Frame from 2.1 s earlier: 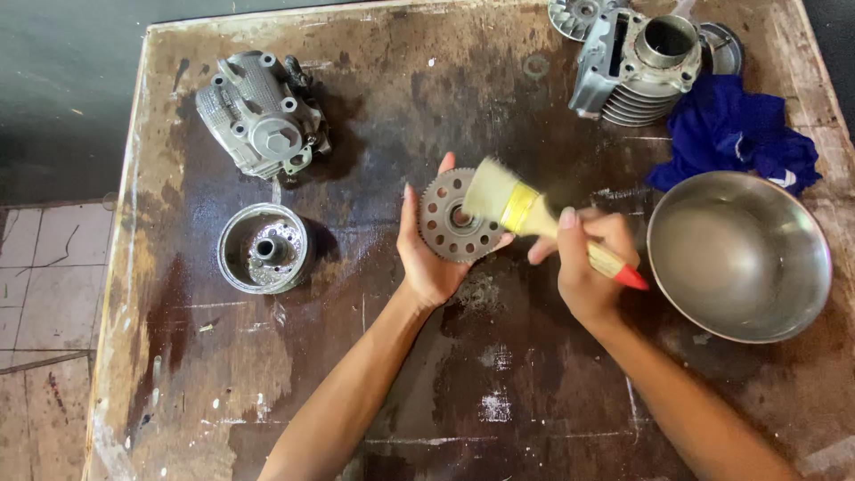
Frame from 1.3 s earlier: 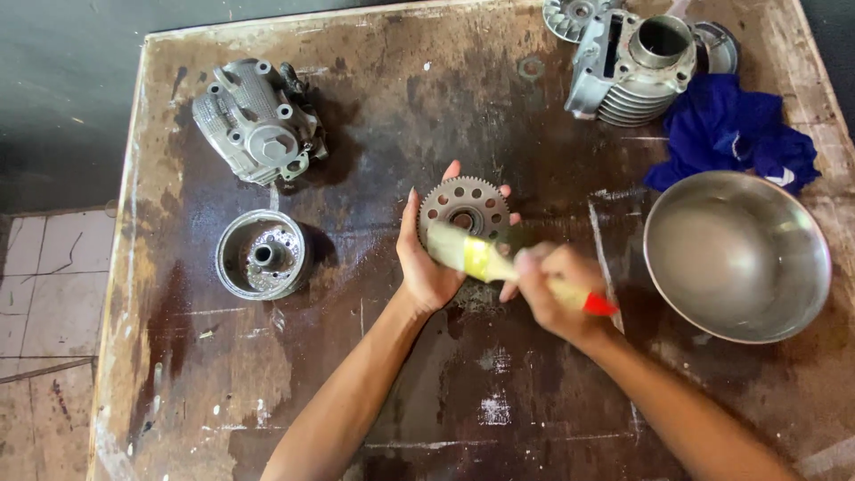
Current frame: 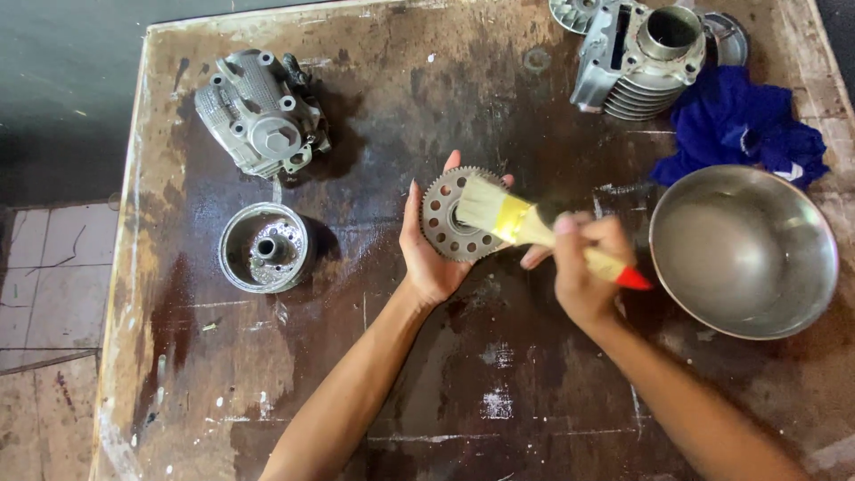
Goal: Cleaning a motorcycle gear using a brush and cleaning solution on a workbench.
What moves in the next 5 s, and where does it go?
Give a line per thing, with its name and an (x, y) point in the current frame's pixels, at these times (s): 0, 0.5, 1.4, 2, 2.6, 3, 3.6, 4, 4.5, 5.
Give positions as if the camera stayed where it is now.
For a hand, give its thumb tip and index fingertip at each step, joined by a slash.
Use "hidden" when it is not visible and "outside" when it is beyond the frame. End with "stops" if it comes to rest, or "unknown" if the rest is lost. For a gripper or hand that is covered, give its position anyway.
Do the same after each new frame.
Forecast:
perforated metal gear: (466, 214) (467, 216) (479, 221) (474, 223) (462, 216) (457, 214) (470, 218) (477, 221) (470, 220) (480, 226)
red-tipped wooden paintbrush: (546, 235) (540, 246) (532, 249) (544, 241) (541, 244) (539, 270) (547, 242) (583, 229) (583, 245) (563, 266)
left hand: (409, 181)/(459, 148) (410, 181)/(461, 150) (423, 185)/(476, 155) (420, 185)/(472, 156) (407, 182)/(456, 150) (397, 185)/(448, 148) (415, 186)/(464, 151) (424, 188)/(471, 155) (418, 186)/(468, 153) (427, 191)/(479, 159)
right hand: (563, 221)/(566, 236) (554, 236)/(562, 244) (539, 246)/(549, 249) (552, 235)/(561, 239) (546, 240)/(555, 247) (552, 243)/(564, 262) (548, 234)/(564, 242) (553, 205)/(553, 189) (553, 220)/(549, 212) (525, 244)/(525, 241)

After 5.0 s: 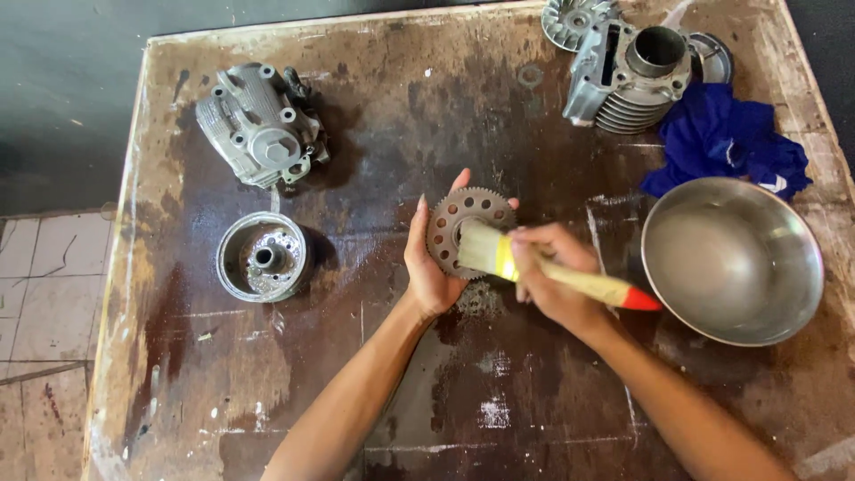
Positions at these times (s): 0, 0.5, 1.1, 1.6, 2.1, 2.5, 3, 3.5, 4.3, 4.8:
perforated metal gear: (472, 232) (471, 234) (469, 231) (477, 236) (469, 234) (478, 235) (452, 223) (450, 221) (468, 233) (467, 233)
red-tipped wooden paintbrush: (552, 271) (549, 264) (540, 272) (559, 251) (563, 248) (538, 262) (561, 256) (566, 253) (561, 255) (538, 281)
left hand: (420, 198)/(470, 167) (419, 198)/(469, 167) (416, 196)/(467, 165) (430, 201)/(479, 173) (424, 199)/(467, 169) (431, 198)/(481, 170) (397, 198)/(439, 162) (396, 197)/(436, 159) (418, 202)/(464, 170) (415, 200)/(465, 167)
right hand: (515, 250)/(515, 247) (521, 238)/(519, 237) (503, 258)/(509, 251) (536, 221)/(543, 221) (535, 219)/(541, 211) (509, 234)/(517, 230) (536, 228)/(546, 220) (542, 223)/(549, 217) (533, 226)/(539, 221) (500, 263)/(507, 257)

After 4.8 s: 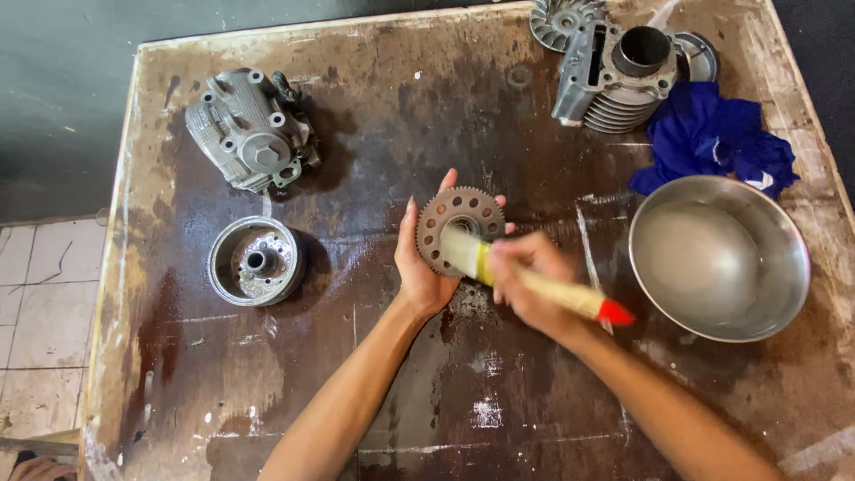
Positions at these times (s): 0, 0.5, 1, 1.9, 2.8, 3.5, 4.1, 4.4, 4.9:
red-tipped wooden paintbrush: (532, 279) (534, 277) (557, 247) (768, 265) (518, 268) (550, 248) (561, 239) (558, 240) (520, 276)
left hand: (408, 200)/(457, 167) (412, 200)/(461, 167) (415, 198)/(457, 169) (435, 199)/(475, 172) (417, 197)/(463, 167) (409, 199)/(454, 168) (417, 199)/(456, 169) (422, 200)/(463, 173) (424, 198)/(469, 168)
right hand: (494, 262)/(501, 256) (501, 252)/(507, 249) (532, 216)/(537, 211) (709, 227)/(721, 231) (487, 245)/(497, 244) (518, 224)/(522, 219) (539, 206)/(542, 204) (536, 207)/(538, 206) (487, 264)/(494, 257)

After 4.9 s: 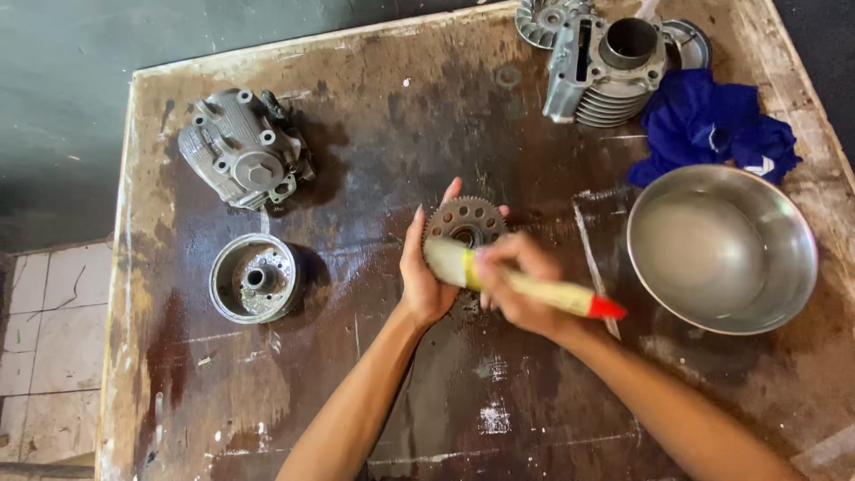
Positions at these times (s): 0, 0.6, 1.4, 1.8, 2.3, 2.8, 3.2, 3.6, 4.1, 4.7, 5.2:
perforated metal gear: (465, 240) (454, 240) (441, 232) (441, 231) (448, 236) (456, 239) (458, 241) (461, 240) (459, 238) (465, 244) (451, 236)
red-tipped wooden paintbrush: (516, 282) (504, 294) (527, 272) (554, 246) (523, 280) (528, 276) (552, 248) (547, 246) (533, 261) (531, 262) (529, 272)
left hand: (414, 210)/(459, 176) (404, 211)/(445, 174) (386, 211)/(427, 172) (388, 210)/(426, 172) (394, 211)/(441, 173) (402, 209)/(451, 174) (405, 211)/(452, 177) (410, 210)/(453, 179) (404, 210)/(451, 176) (417, 212)/(465, 179) (399, 210)/(441, 171)
right hand: (481, 271)/(488, 265) (478, 264)/(485, 264) (489, 266)/(494, 265) (524, 221)/(530, 218) (485, 266)/(494, 263) (490, 262)/(498, 256) (513, 231)/(517, 228) (524, 215)/(528, 212) (496, 237)/(500, 233) (499, 235)/(505, 230) (491, 264)/(494, 256)

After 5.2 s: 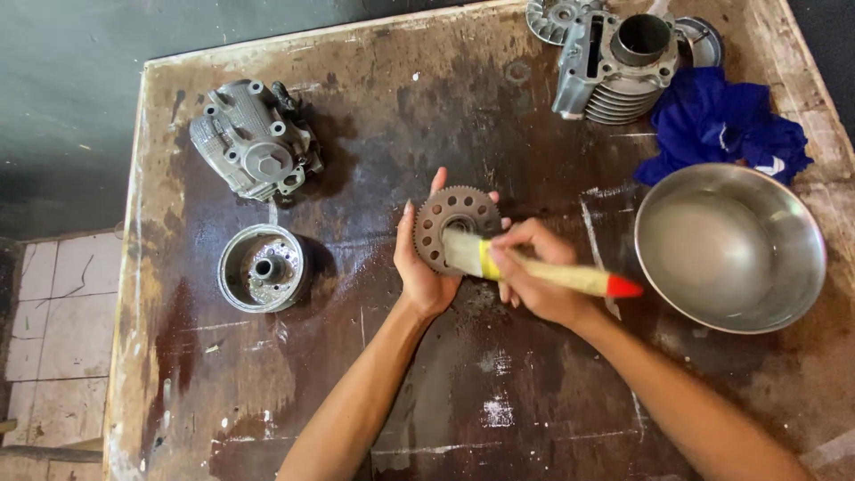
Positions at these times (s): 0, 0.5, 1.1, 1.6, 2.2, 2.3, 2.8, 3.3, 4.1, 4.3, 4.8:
perforated metal gear: (457, 231) (459, 232) (462, 232) (453, 226) (440, 224) (438, 225) (447, 223) (449, 207) (450, 214) (462, 223) (486, 235)
red-tipped wooden paintbrush: (534, 269) (525, 274) (532, 276) (550, 242) (551, 252) (527, 280) (556, 253) (585, 259) (527, 283) (592, 263) (777, 255)
left hand: (406, 204)/(448, 166) (407, 202)/(448, 165) (413, 204)/(455, 167) (402, 204)/(437, 167) (386, 205)/(421, 164) (384, 204)/(421, 164) (399, 199)/(440, 169) (442, 209)/(432, 189) (388, 198)/(442, 164) (398, 195)/(463, 172) (426, 199)/(493, 182)
right hand: (497, 259)/(499, 252) (491, 257)/(496, 251) (493, 261)/(500, 259) (525, 215)/(531, 208) (523, 228)/(526, 222) (491, 269)/(494, 266) (525, 224)/(534, 222) (562, 229)/(574, 224) (487, 263)/(494, 260) (535, 245)/(545, 225) (742, 229)/(762, 235)

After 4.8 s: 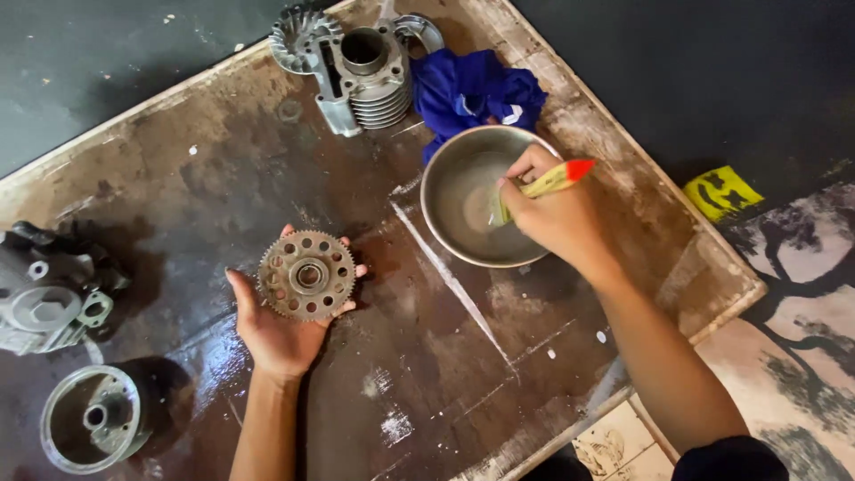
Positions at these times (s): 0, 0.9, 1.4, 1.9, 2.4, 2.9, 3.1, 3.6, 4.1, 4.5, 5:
perforated metal gear: (307, 275) (296, 272) (298, 270) (283, 271) (253, 275) (262, 274) (267, 271) (262, 277) (258, 280) (284, 276) (299, 275)
red-tipped wooden paintbrush: (532, 191) (350, 262) (359, 253) (353, 293) (362, 292) (371, 284) (373, 250) (376, 261) (373, 273) (379, 249) (372, 259)
left hand: (221, 272)/(294, 223) (236, 264)/(273, 218) (244, 262)/(299, 231) (218, 274)/(252, 222) (189, 287)/(208, 232) (194, 283)/(217, 228) (198, 281)/(225, 228) (193, 285)/(222, 229) (190, 288)/(220, 231) (218, 275)/(260, 227) (240, 270)/(283, 227)
right hand: (503, 181)/(515, 181) (313, 258)/(324, 249) (319, 251)/(328, 241) (320, 292)/(323, 284) (330, 272)/(334, 267) (332, 267)/(340, 263) (334, 251)/(341, 248) (334, 263)/(341, 259) (330, 264)/(337, 260) (337, 241)/(347, 227) (328, 257)/(338, 242)

